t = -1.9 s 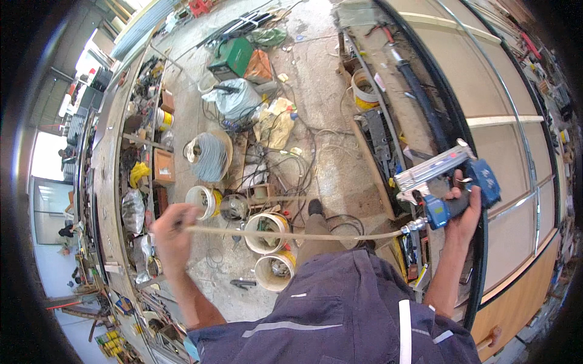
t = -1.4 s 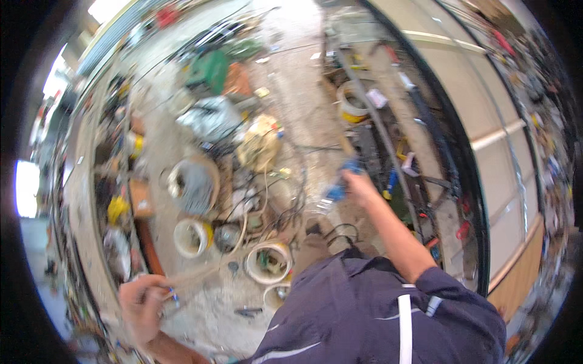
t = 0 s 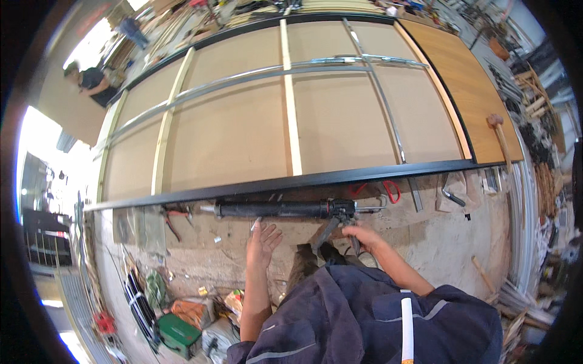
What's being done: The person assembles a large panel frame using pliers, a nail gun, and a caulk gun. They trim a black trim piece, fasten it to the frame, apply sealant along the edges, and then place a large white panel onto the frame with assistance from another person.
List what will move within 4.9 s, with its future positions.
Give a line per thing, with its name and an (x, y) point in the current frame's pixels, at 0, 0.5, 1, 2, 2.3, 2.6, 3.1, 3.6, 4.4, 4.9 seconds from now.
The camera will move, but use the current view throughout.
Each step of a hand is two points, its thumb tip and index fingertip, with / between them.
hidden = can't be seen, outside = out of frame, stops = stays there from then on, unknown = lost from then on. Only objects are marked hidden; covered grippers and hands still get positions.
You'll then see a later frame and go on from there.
black caulk gun: (293, 210) (286, 236) (301, 167) (384, 17) (412, 20) (423, 21) (421, 15) outside (235, 9) (173, 36)
left hand: (257, 224)/(267, 226) (229, 228)/(241, 221) (236, 120)/(258, 116) (281, 176)/(277, 175) (280, 176)/(277, 177) (279, 176)/(275, 179) (280, 175)/(277, 178) (286, 172)/(282, 170) (189, 188)/(186, 185) (173, 188)/(169, 182)
right hand: (344, 232)/(345, 234) (339, 263)/(340, 250) (343, 225)/(340, 214) (402, 32)/(393, 32) (430, 36)/(422, 36) (442, 38)/(435, 38) (440, 26)/(434, 29) (401, 2)/(398, 10) outside/(250, 7) (170, 35)/(174, 40)

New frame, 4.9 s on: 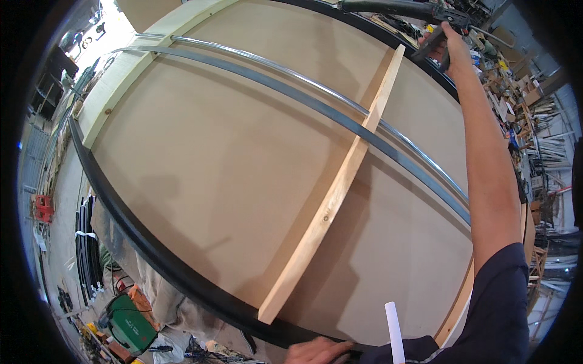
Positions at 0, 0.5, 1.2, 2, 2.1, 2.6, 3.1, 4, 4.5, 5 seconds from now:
black caulk gun: (412, 10) (386, 28) (506, 94) (514, 139) (519, 159) (523, 243) (543, 233) (529, 274) (504, 339) (477, 355)
left hand: (339, 353)/(341, 346) (280, 315)/(278, 308) (278, 299)/(274, 298) (277, 294)/(272, 296) (278, 293)/(272, 294) (268, 282)/(262, 281) (304, 297)/(296, 292) (301, 293)/(289, 290) (311, 289)/(294, 283) (327, 299)/(311, 291)
right hand: (444, 21)/(432, 28) (407, 6)/(389, 11) (533, 140)/(519, 135) (530, 191)/(513, 196) (531, 215)/(513, 220) (525, 293)/(514, 284) (538, 260)/(530, 254) (521, 304)/(512, 303) outside outside

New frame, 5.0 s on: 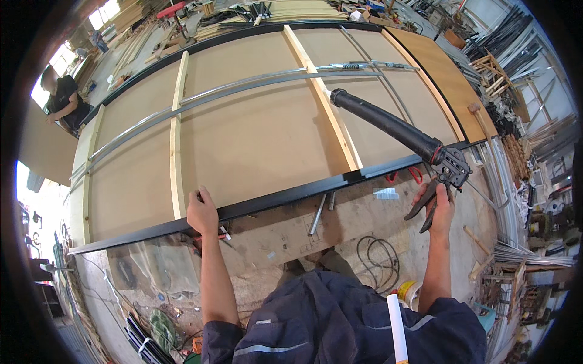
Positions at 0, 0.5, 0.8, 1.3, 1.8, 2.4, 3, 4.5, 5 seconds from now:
black caulk gun: (404, 135) (438, 189) (444, 218) (336, 165) (234, 140) (252, 199) (266, 232) (505, 149) (396, 157)
left hand: (202, 187)/(201, 194) (319, 196)/(321, 198) (390, 188)/(402, 199) (270, 131)/(288, 139) (184, 126)/(199, 131) (196, 181)/(214, 190) (203, 224)/(224, 226) (330, 245)/(336, 249) (264, 274)/(274, 273)
right hand: (441, 184)/(432, 178) (475, 247)/(469, 240) (487, 275)/(480, 267) (411, 235)/(393, 216) (272, 176)/(268, 171) (336, 252)/(333, 238) (379, 269)/(365, 257) (541, 169)/(538, 173) (512, 172)/(495, 171)

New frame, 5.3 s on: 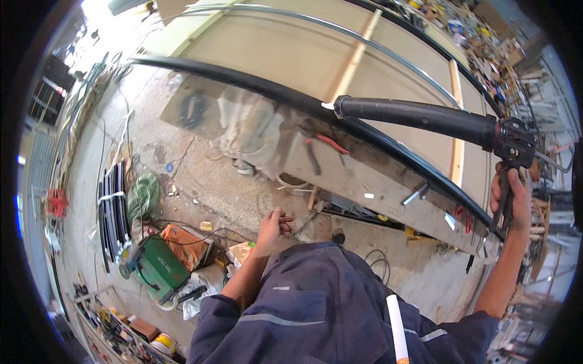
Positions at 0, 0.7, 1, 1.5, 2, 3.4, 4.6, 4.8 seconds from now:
black caulk gun: (442, 121) (222, 25) (192, 27) (147, 35) (149, 58) (180, 313) (233, 265) hidden
left hand: (278, 209)/(285, 214) (189, 207)/(200, 210) (164, 192)/(173, 196) (150, 145)/(156, 151) (152, 155)/(152, 164) (195, 179)/(192, 176) (163, 156)/(158, 157) (152, 157)/(149, 162)
right hand: (513, 165)/(498, 166) (267, 13)/(275, 24) (215, 16)/(231, 23) (151, 36)/(162, 38) (141, 80)/(152, 79) (152, 303)/(158, 301) (206, 239)/(204, 239) (227, 235)/(225, 234)

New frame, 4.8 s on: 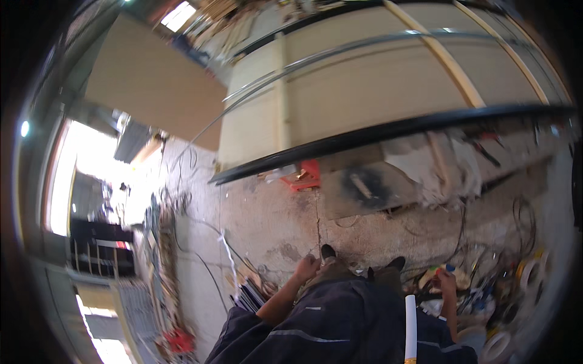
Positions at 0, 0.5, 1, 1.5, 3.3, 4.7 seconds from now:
large white panel with brown back: (155, 84) (155, 84) (155, 84) (155, 84) (135, 123) (163, 146)
left hand: (320, 261)/(317, 267) (267, 276)/(271, 281) (222, 243)/(228, 244) (180, 218)/(185, 220) (115, 158)/(119, 156) (154, 196)/(158, 196)
right hand: (438, 271)/(435, 273) (297, 234)/(299, 231) (206, 188)/(209, 187) (164, 134)/(166, 133) unknown

